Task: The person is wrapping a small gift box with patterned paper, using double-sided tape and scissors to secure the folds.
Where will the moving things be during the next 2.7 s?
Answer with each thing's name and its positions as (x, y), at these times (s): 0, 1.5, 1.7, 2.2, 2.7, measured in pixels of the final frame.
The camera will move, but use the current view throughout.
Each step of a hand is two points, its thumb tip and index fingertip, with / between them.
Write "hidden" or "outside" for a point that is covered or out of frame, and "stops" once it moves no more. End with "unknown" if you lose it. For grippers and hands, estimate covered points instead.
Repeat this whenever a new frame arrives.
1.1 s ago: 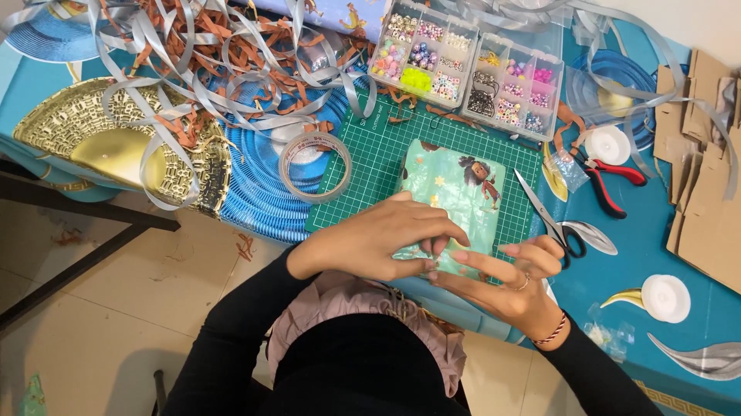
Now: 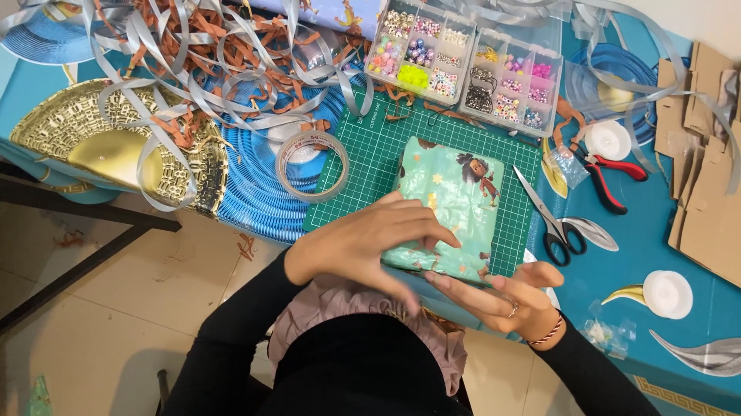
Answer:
left hand: (416, 320)/(453, 247) (436, 263)/(444, 260) (438, 262)/(444, 258) (438, 271)/(464, 251) (447, 256)/(468, 231)
right hand: (451, 272)/(444, 275) (490, 295)/(482, 276) (484, 301)/(480, 273) (469, 299)/(463, 259) (443, 279)/(468, 226)

